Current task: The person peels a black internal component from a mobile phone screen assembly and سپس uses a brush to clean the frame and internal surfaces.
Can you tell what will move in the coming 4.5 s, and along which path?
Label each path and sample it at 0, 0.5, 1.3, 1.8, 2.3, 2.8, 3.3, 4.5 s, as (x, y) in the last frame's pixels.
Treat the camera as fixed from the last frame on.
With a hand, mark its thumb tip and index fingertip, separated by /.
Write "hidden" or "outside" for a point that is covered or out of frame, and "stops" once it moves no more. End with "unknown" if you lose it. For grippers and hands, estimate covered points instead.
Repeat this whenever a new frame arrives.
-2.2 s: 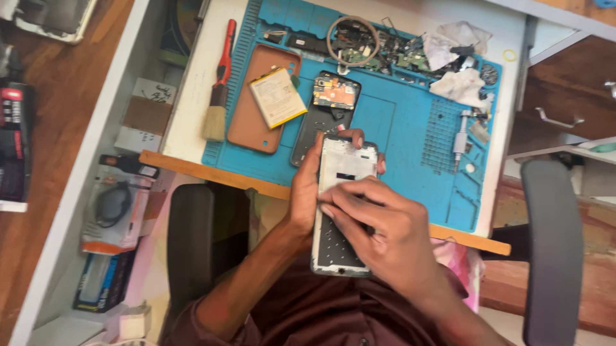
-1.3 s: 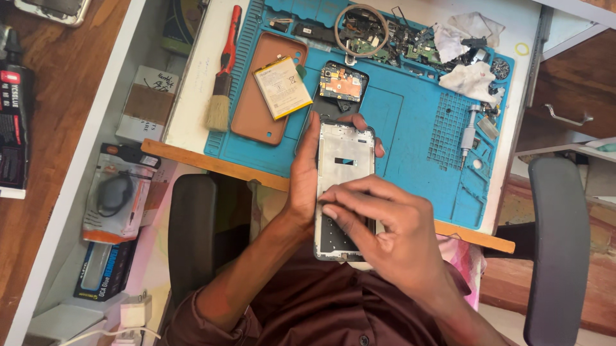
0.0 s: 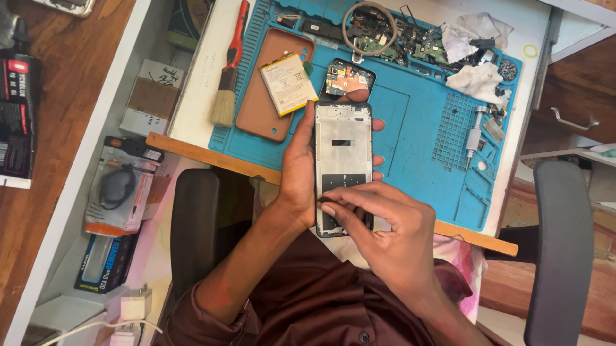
silver and black phone frame: (344, 170) (342, 170) (337, 165) (345, 178) (357, 194) (350, 179) (348, 181) (355, 196)
small metal blade: (322, 200) (322, 201) (317, 219) hidden hidden hidden hidden (365, 132)
left hand: (302, 101)/(361, 94) (302, 104)/(358, 101) (296, 100)/(349, 100) (314, 108)/(365, 118) (339, 122)/(389, 140) (321, 105)/(382, 113) (319, 107)/(381, 107) (342, 125)/(381, 137)
right hand: (332, 208)/(333, 190) (337, 207)/(329, 189) (343, 225)/(325, 208) (336, 241)/(321, 229) (348, 248)/(331, 242) (571, 155)/(588, 140) (591, 142)/(612, 124) (373, 141)/(377, 126)

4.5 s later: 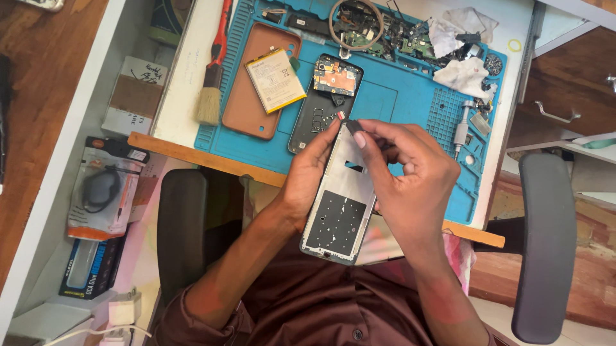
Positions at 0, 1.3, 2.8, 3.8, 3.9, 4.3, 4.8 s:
silver and black phone frame: (345, 192) (337, 190) (345, 194) (317, 196) (321, 195) (352, 195) (445, 211)
red-handled brush: (216, 63) (216, 63) (216, 63) (209, 57) (212, 37) (562, 60) (610, 176)
small metal blade: (353, 127) (320, 181) hidden (419, 118) stops
left hand: (331, 121)/(371, 132) (327, 115)/(375, 131) (326, 111)/(393, 126) (291, 107)/(352, 132) (297, 110)/(357, 135) (342, 119)/(398, 132) (463, 131)/(511, 169)
right hand: (362, 137)/(366, 121) (328, 195)/(326, 175) (461, 104)/(456, 108) (201, 64)/(226, 59) (210, 42)/(228, 48) (516, 104)/(495, 59) (597, 176)/(563, 156)

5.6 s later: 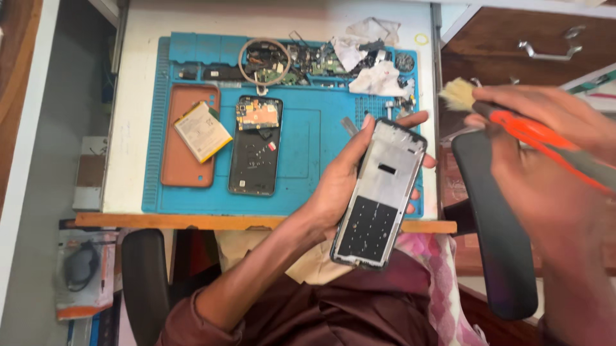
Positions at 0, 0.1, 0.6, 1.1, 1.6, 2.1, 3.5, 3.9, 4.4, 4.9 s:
silver and black phone frame: (379, 194) (383, 189) (378, 188) (359, 175) (342, 168) (321, 158) (360, 171) (304, 156) (331, 185) (334, 189)
red-handled brush: (525, 130) (521, 172) (464, 180) (532, 138) (454, 174) (486, 182) (454, 199) (477, 153) (484, 146) (497, 151)
left hand: (365, 113)/(426, 115) (366, 116)/(420, 116) (363, 110)/(410, 102) (332, 103)/(393, 99) (309, 92)/(358, 100) (271, 86)/(327, 83) (344, 142)/(362, 104) (247, 105)/(306, 80) (285, 106)/(365, 114) (287, 111)/(373, 120)
right hand: (477, 131)/(474, 110) (462, 146)/(458, 127) (441, 159)/(442, 138) (479, 133)/(486, 116) (445, 191)/(423, 166) (428, 183)/(425, 161) (400, 146)/(406, 130) (422, 123)/(439, 99) (437, 128)/(435, 116) (449, 132)/(457, 116)

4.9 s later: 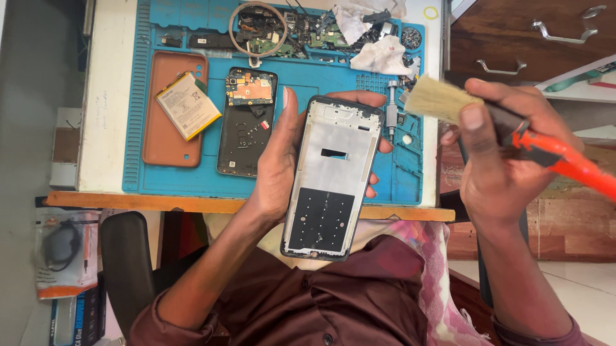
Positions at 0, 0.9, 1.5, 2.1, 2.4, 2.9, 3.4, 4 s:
silver and black phone frame: (332, 179) (341, 191) (312, 163) (335, 166) (317, 160) (275, 141) (318, 165) (309, 158)
red-handled brush: (525, 137) (407, 218) (488, 135) (437, 192) (400, 219) (402, 208) (434, 201) (443, 210)
left hand: (279, 89)/(377, 101) (324, 117)/(384, 107) (263, 82)/(342, 62) (333, 140)/(355, 106) (293, 126)/(331, 92) (217, 100)/(278, 63) (257, 100)/(319, 81) (259, 93)/(318, 81)
right hand: (463, 115)/(472, 97) (360, 161)/(362, 144) (409, 122)/(416, 94) (367, 158)/(366, 147) (338, 184)/(339, 177) (338, 196)/(333, 181) (359, 201)/(337, 185) (363, 220)/(342, 213)

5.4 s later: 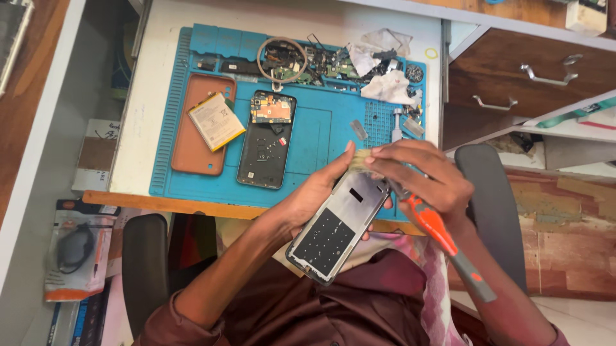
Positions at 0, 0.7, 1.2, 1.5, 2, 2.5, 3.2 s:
silver and black phone frame: (340, 219) (329, 216) (325, 213) (324, 214) (329, 208) (328, 208) (320, 192)
red-handled brush: (424, 219) (474, 208) (440, 213) (437, 214) (434, 200) (433, 201) (427, 200)
left hand: (350, 144)/(389, 168) (325, 127)/(393, 151) (303, 126)/(371, 156) (305, 126)/(371, 160) (304, 126)/(367, 150) (303, 127)/(363, 151) (302, 117)/(355, 138)
right hand: (376, 187)/(370, 167) (408, 155)/(419, 137) (399, 167)/(404, 153) (403, 169)/(401, 152) (385, 160)/(395, 144) (383, 160)/(393, 145) (380, 163)/(387, 146)

